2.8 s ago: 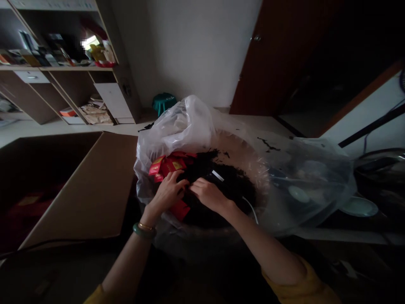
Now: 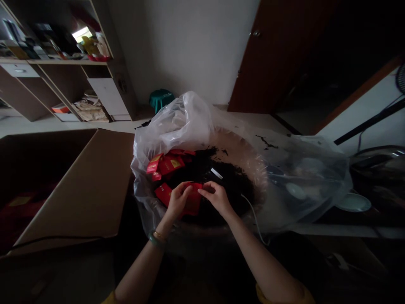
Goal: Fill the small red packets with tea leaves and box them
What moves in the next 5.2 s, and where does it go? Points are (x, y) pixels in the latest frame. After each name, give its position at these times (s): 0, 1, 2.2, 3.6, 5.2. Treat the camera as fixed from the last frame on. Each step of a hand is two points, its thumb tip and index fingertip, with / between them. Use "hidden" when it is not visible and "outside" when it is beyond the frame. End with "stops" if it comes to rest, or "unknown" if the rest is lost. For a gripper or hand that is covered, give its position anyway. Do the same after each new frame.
black handheld heat sealer with white cord: (222, 178) (222, 178) (222, 178) (204, 188) (221, 179)
left hand: (193, 186)/(193, 184) (197, 191)/(195, 190) (202, 195)/(201, 191) (206, 198)/(202, 198) (191, 184)/(195, 192)
right hand: (198, 190)/(201, 187) (199, 190)/(200, 192) (216, 182)/(218, 172) (200, 193)/(195, 187) (201, 182)/(198, 185)

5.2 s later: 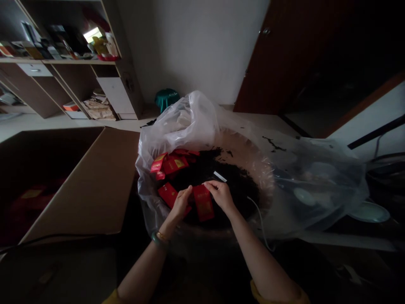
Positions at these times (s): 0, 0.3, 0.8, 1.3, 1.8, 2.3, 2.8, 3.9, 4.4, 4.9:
small red tea packet: (203, 203) (198, 199) (158, 166) hidden hidden hidden hidden hidden hidden hidden
small red tea packet: hidden hidden (179, 205) (187, 204) (181, 189) (181, 186) (184, 192) (207, 191) (207, 199) (203, 197)
left hand: (195, 185)/(199, 193) (195, 187)/(193, 191) (163, 165)/(154, 161) (184, 211)/(191, 195) (181, 187)/(181, 188) (181, 187)/(178, 190) (181, 189)/(180, 191) (181, 199)/(186, 182) (195, 197)/(198, 197) (190, 190)/(193, 193)
right hand: (204, 183)/(201, 186) (210, 179)/(204, 180) (184, 205)/(184, 192) (194, 198)/(189, 194) (192, 192)/(190, 183) (189, 189)/(186, 182) (187, 190)/(185, 193) (221, 186)/(218, 194) (204, 201)/(201, 201) (210, 192)/(204, 201)

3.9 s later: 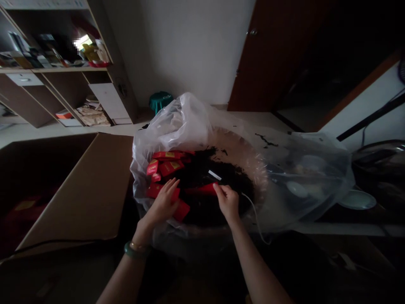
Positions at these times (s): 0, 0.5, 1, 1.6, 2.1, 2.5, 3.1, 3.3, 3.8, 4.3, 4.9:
small red tea packet: (201, 190) (202, 198) (198, 197) (197, 196) (192, 192) (184, 188) (182, 186) (182, 186) (187, 184) stops
left hand: (177, 200)/(181, 182) (190, 196)/(194, 196) (185, 190)/(188, 193) (192, 202)/(198, 185) (192, 196)/(193, 187) (186, 192)/(183, 182) (184, 190)/(179, 181) (185, 189)/(179, 180) (190, 189)/(185, 179) stops
right hand: (215, 184)/(213, 193) (199, 200)/(196, 200) (204, 191)/(200, 200) (200, 190)/(191, 194) (208, 185)/(197, 189) (198, 225)/(190, 202) (192, 203)/(190, 193) (194, 192)/(193, 186) (194, 180)/(192, 174) (193, 180)/(188, 172) (184, 167)/(186, 169)

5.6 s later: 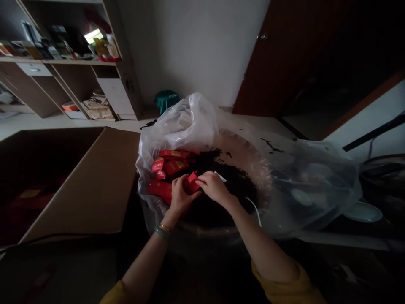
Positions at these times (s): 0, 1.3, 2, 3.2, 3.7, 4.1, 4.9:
small red tea packet: (192, 183) (193, 188) (197, 194) (191, 195) stops
black handheld heat sealer with white cord: (225, 182) (225, 182) (225, 182) (223, 181) (205, 185) stops
left hand: (197, 190)/(188, 176) (203, 201)/(198, 193) (203, 204)/(202, 192) (201, 197)/(198, 192) (201, 197)/(198, 195) stops
right hand: (196, 182)/(196, 186) (196, 179)/(199, 180) (194, 180)/(201, 189) (217, 186)/(220, 178) (202, 194)/(199, 181) (200, 189)/(196, 183) (200, 190)/(197, 182)

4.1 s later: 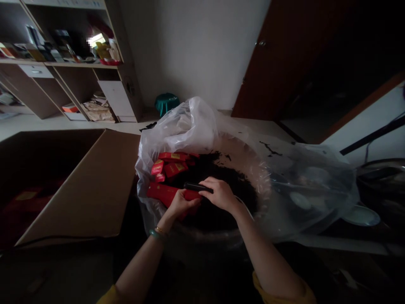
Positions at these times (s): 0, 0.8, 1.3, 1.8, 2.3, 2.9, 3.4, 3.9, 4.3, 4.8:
small red tea packet: (191, 198) (191, 198) (191, 198) (192, 198) (187, 196) (191, 196) (178, 175) (178, 175) (173, 169) (181, 166)
small red tea packet: hidden hidden hidden hidden hidden hidden (177, 207) (177, 207) (177, 207) (185, 192)
black handheld heat sealer with white cord: (202, 188) (203, 188) (202, 188) (202, 189) (222, 180) stops
left hand: (202, 200)/(198, 200) (203, 199)/(198, 199) (202, 200)/(197, 201) (201, 198)/(197, 196) (188, 183)/(187, 186) (185, 177)/(184, 186) (163, 162)/(157, 159) (172, 191)/(178, 185) (165, 190)/(172, 176) (186, 180)/(182, 174)
right hand: (199, 192)/(196, 186) (200, 193)/(197, 185) (199, 192)/(196, 186) (199, 192)/(196, 186) (216, 182)/(219, 175) (205, 178)/(199, 181) (204, 184)/(199, 183) (183, 191)/(186, 180) (177, 180)/(177, 169) (195, 183)/(191, 172)

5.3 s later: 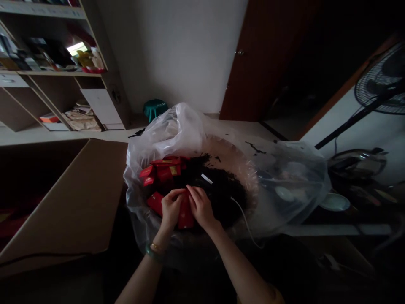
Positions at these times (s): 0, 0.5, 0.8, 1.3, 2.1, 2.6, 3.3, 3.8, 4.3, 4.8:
small red tea packet: (185, 208) (185, 210) (184, 212) (184, 213) (194, 197) (192, 198) (191, 199) (191, 197) (189, 198) (177, 190)
left hand: (183, 194)/(183, 191) (185, 195)/(183, 192) (185, 196)/(183, 194) (183, 197)/(183, 194) (186, 198)/(186, 192) (184, 193)/(188, 187) (182, 187)/(190, 191) (186, 204)/(191, 186) (186, 204)/(190, 189) (179, 193)/(176, 181)
right hand: (191, 197)/(185, 184) (192, 200)/(186, 188) (192, 201)/(187, 189) (192, 202)/(185, 194) (198, 195)/(201, 202) (195, 196)/(193, 196) (195, 195)/(187, 196) (191, 189)/(181, 194) (199, 187)/(184, 196) (189, 223)/(179, 202)

